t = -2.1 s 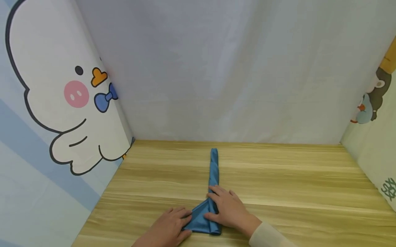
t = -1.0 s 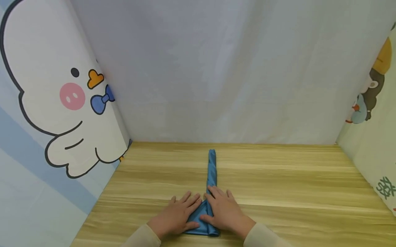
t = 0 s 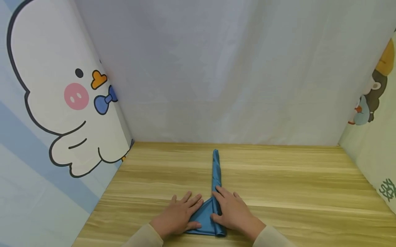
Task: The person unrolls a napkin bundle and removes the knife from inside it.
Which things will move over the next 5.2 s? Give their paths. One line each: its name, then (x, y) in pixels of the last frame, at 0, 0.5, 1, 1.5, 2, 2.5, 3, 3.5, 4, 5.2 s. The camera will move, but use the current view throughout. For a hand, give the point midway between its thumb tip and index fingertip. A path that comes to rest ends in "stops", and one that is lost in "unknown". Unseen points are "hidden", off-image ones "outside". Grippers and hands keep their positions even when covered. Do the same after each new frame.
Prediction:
right hand: (208, 198) (212, 196) (215, 196) (221, 196) (213, 201) (216, 199) unknown

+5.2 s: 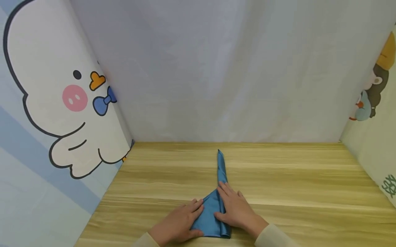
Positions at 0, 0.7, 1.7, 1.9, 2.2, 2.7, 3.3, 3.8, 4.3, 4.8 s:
right hand: (211, 195) (218, 193) (226, 193) (226, 193) (221, 191) (218, 194) stops

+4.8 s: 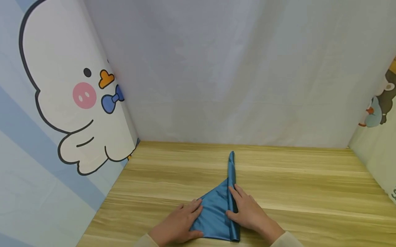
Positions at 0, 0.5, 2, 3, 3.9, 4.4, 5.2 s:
right hand: (223, 194) (225, 193) (221, 193) (222, 196) (226, 195) (228, 194) (234, 194)

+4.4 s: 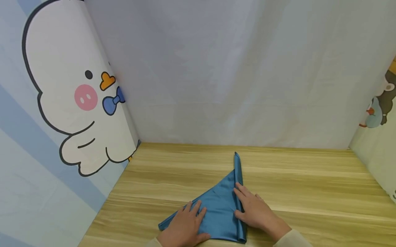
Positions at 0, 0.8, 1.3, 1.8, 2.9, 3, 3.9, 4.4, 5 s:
left hand: (206, 217) (204, 217) (204, 216) (215, 214) (215, 214) (215, 214) stops

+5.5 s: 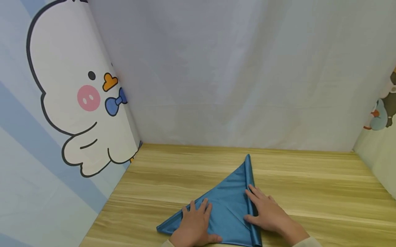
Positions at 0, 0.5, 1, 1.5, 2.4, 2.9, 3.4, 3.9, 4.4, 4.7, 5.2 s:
blue satin napkin: (227, 212) (229, 212) (230, 212) (228, 213) (227, 212) (224, 212) stops
right hand: (239, 198) (250, 198) (250, 198) (238, 202) (238, 202) (235, 203) (229, 204) (230, 204) (232, 203) (233, 204) unknown

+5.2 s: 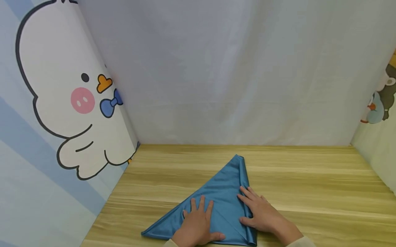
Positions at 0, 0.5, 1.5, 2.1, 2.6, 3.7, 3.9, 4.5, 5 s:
blue satin napkin: (220, 211) (222, 210) (223, 210) (224, 210) (224, 209) (226, 208) stops

